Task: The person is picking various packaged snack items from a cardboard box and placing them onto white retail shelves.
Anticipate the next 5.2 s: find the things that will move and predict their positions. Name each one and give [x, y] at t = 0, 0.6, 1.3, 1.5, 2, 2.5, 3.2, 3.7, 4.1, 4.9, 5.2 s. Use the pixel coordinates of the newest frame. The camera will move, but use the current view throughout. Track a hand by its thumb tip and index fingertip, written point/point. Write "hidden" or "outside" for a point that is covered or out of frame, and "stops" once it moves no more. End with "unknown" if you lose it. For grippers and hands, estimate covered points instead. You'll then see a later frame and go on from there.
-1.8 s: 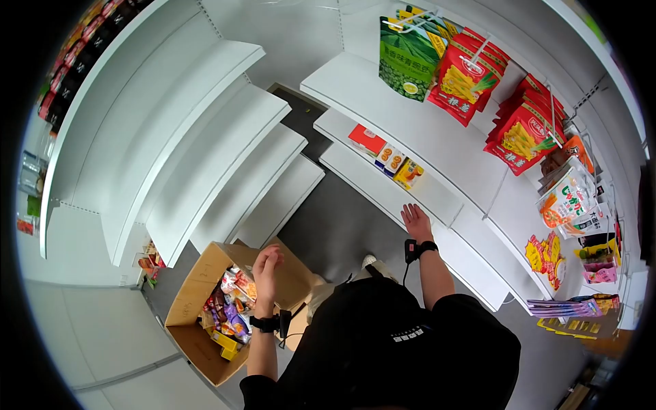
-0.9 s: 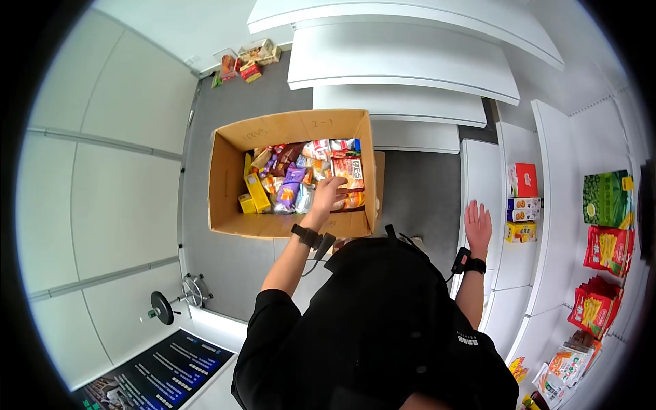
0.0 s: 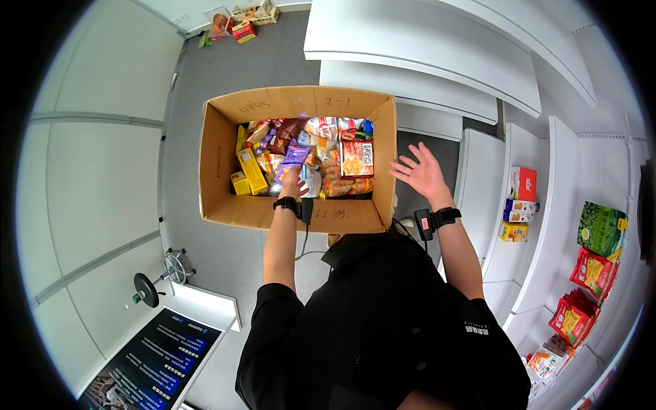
purple snack bag: [293, 161] [292, 164] [296, 150] [299, 145] [326, 141] [405, 141] [506, 235] [514, 225] [528, 215] [539, 184] [547, 188]
left hand: [299, 166]/[298, 170] [283, 172]/[287, 175] [287, 179]/[289, 172] [291, 166]/[290, 168] [296, 151]/[293, 158] [383, 146]/[381, 147] [516, 245]/[519, 243] [511, 231]/[515, 227] [530, 208]/[526, 201] [532, 185]/[529, 182] [535, 193]/[533, 187]
right hand: [423, 144]/[410, 147] [414, 147]/[402, 151] [446, 159]/[426, 159] [451, 169]/[431, 167] [476, 193]/[456, 186] [510, 210]/[492, 200] [512, 239]/[497, 235] [522, 232]/[514, 223] [540, 223]/[532, 213] [552, 201]/[542, 190] [545, 198]/[541, 189]

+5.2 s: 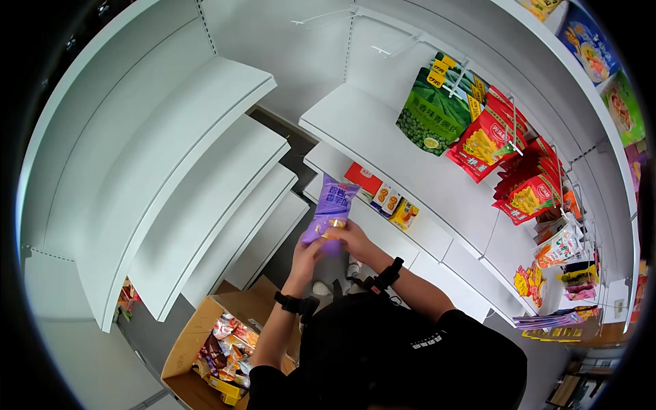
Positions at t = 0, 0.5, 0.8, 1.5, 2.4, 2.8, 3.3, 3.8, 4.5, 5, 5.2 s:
purple snack bag: [330, 210] [378, 165] [385, 154] stops
left hand: [320, 240]/[319, 231] [305, 253]/[301, 241] [299, 260]/[295, 249] [284, 266]/[282, 254] [297, 277]/[298, 265] [319, 297]/[319, 286] [327, 340]/[326, 331] [307, 367]/[308, 358] [229, 384]/[235, 380] [230, 397]/[231, 388] [230, 396]/[231, 387]
right hand: [331, 228]/[328, 219] [375, 171]/[373, 167] [381, 155]/[379, 155] [387, 158]/[389, 162] [406, 216]/[395, 219] [424, 234]/[408, 235] [417, 256]/[403, 258] [380, 267]/[368, 272] [317, 296]/[309, 300] [296, 310]/[293, 311] [278, 322]/[276, 323]

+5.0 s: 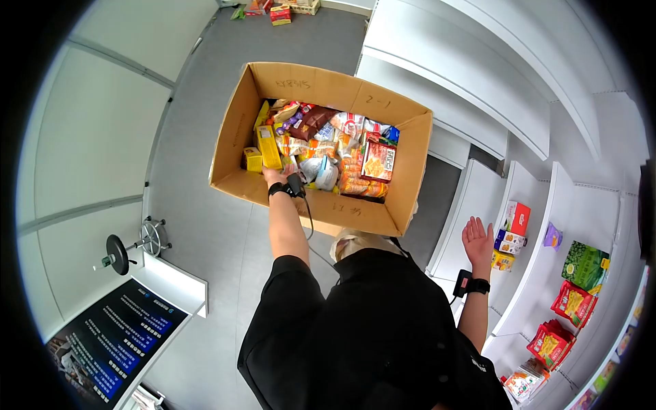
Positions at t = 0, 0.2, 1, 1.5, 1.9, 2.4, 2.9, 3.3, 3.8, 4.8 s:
yellow custard pie box: [269, 147] [268, 146] [274, 142] [293, 139] [390, 142] [521, 236] [527, 293] [524, 300] [520, 296] [510, 270]
left hand: [261, 162]/[271, 158] [259, 161]/[270, 157] [274, 151]/[283, 149] [293, 157]/[303, 155] [369, 172]/[377, 175] [493, 243]/[489, 232] [510, 289]/[504, 271] [511, 291]/[506, 287] [507, 288]/[500, 280] [464, 248]/[457, 250]
right hand: [490, 223]/[477, 217] [485, 213]/[469, 207] [476, 221]/[462, 215] [477, 227]/[463, 219] [491, 248]/[480, 239] [524, 280]/[519, 266] [525, 302]/[521, 288] [520, 308]/[516, 292] [503, 305]/[499, 290] [502, 268]/[505, 266]

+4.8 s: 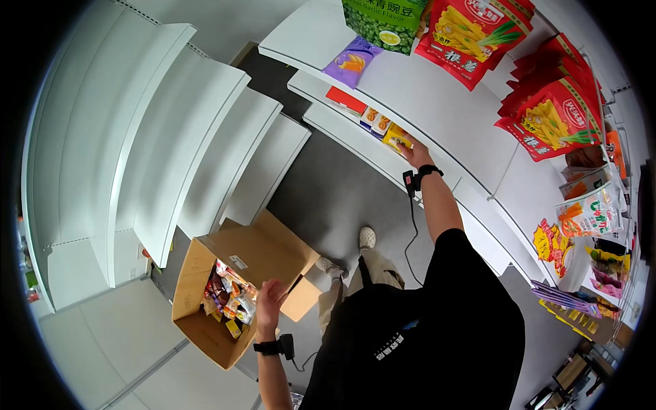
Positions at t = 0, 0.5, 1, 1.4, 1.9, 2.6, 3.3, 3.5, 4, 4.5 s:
red and white cracker packet: [238, 282] [238, 282] [238, 282] [238, 282] [238, 282] [238, 282] [238, 282] [238, 282] [238, 282] [230, 269]
left hand: [264, 285]/[276, 280] [265, 282]/[277, 277] [259, 281]/[272, 276] [253, 292]/[264, 286] [240, 306]/[250, 300] [231, 314]/[238, 309] [235, 312]/[242, 308] [236, 304]/[244, 301] [240, 282]/[244, 283] [239, 275]/[243, 275]
right hand: [400, 144]/[403, 136] [403, 146]/[407, 139] [410, 166]/[410, 163] [405, 188]/[397, 187] [394, 200]/[388, 198] [302, 234]/[298, 233] [292, 224]/[290, 224] [283, 214]/[282, 215] [291, 193]/[288, 196] [317, 201]/[313, 203]

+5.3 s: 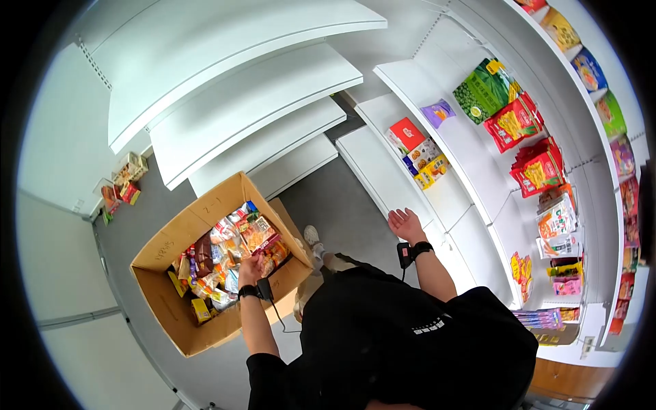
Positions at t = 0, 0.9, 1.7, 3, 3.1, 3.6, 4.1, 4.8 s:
red and white cracker packet: [258, 235] [296, 222] [319, 213] [404, 135] [403, 133] [401, 127] [406, 130] [406, 130]
left hand: [255, 255]/[256, 254] [280, 252]/[281, 243] [313, 235]/[315, 234] [345, 171]/[344, 173] [342, 172]/[341, 174] [343, 170]/[340, 172] [341, 179]/[338, 181] [308, 206]/[309, 205]
right hand: [405, 209]/[396, 210] [327, 215]/[319, 218] [348, 210]/[340, 199] [406, 143]/[403, 142] [407, 140]/[403, 139] [412, 132]/[407, 132] [410, 145]/[405, 148] [402, 159]/[392, 161]

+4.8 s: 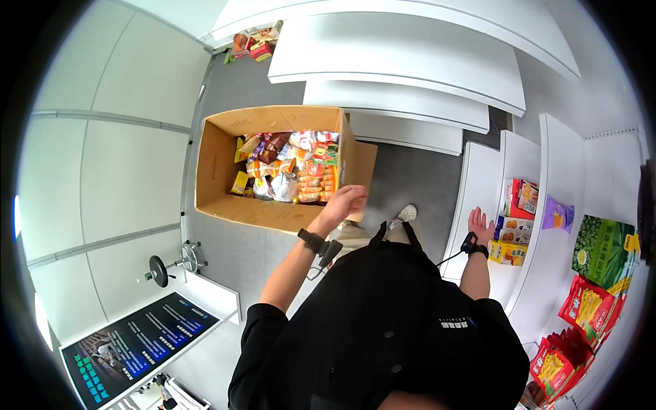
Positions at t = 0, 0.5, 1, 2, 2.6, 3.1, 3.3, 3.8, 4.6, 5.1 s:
large orange and clear snack bag: [316, 182] [316, 182] [316, 182] [322, 183] [314, 180] [299, 180] [292, 178] [284, 188] [405, 270] [446, 275]
left hand: [359, 190]/[365, 189] [285, 194]/[294, 193] [280, 191]/[285, 193] [311, 188]/[308, 190] [304, 184]/[305, 185] [287, 190]/[284, 191] [281, 192]/[277, 194] [250, 207]/[245, 211] [346, 267]/[340, 266] [413, 248]/[407, 249]
right hand: [493, 220]/[485, 212] [445, 210]/[437, 202] [365, 181]/[354, 179] [343, 183]/[332, 189] unknown

